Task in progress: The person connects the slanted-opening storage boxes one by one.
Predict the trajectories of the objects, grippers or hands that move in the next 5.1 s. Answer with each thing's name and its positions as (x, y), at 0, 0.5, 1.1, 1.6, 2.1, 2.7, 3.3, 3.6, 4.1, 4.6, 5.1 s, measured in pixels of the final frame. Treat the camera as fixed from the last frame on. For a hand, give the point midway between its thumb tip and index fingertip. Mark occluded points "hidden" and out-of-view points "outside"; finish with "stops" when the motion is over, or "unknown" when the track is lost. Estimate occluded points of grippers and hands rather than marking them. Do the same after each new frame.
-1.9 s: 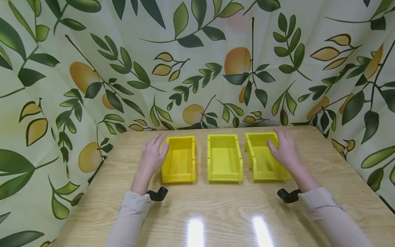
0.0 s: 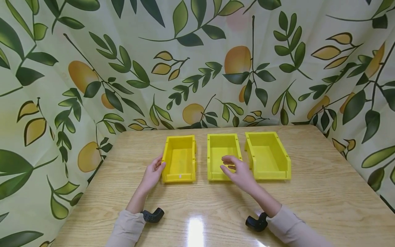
orange-yellow storage box: (180, 159) (182, 158) (182, 158) (182, 159) (183, 159) (185, 159) (187, 159) (188, 159) stops
left hand: (164, 159) (167, 159) (167, 160) (168, 160) (168, 160) (170, 160) (172, 160) (174, 161) (176, 161) stops
right hand: (223, 164) (215, 163) (209, 162) (208, 163) (213, 161) (218, 162) (216, 160) (216, 159) stops

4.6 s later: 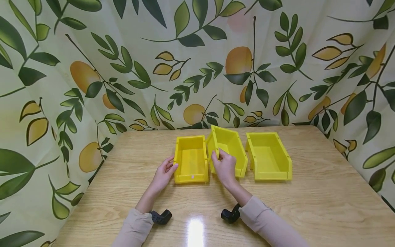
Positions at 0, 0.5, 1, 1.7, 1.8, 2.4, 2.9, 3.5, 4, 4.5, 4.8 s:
right hand: (217, 158) (215, 159) (212, 153) (209, 153) (208, 153) (209, 149) (204, 147) (198, 144) (197, 144) unknown

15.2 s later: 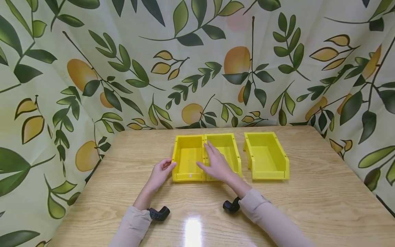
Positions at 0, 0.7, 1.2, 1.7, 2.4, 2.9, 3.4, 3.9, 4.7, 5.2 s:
right hand: (202, 154) (208, 159) (215, 161) (227, 163) (252, 162) (259, 161) (255, 160) (256, 160) (263, 157) (261, 155)

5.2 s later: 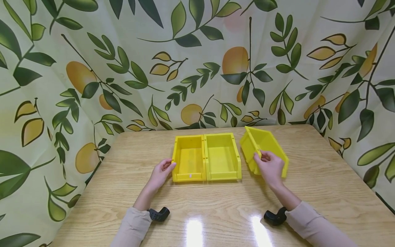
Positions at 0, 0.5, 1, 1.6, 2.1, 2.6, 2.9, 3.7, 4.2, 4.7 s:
right hand: (260, 154) (257, 152) (255, 151) (252, 151) (248, 150) (247, 151) (246, 151) (242, 145) (234, 140) (231, 140)

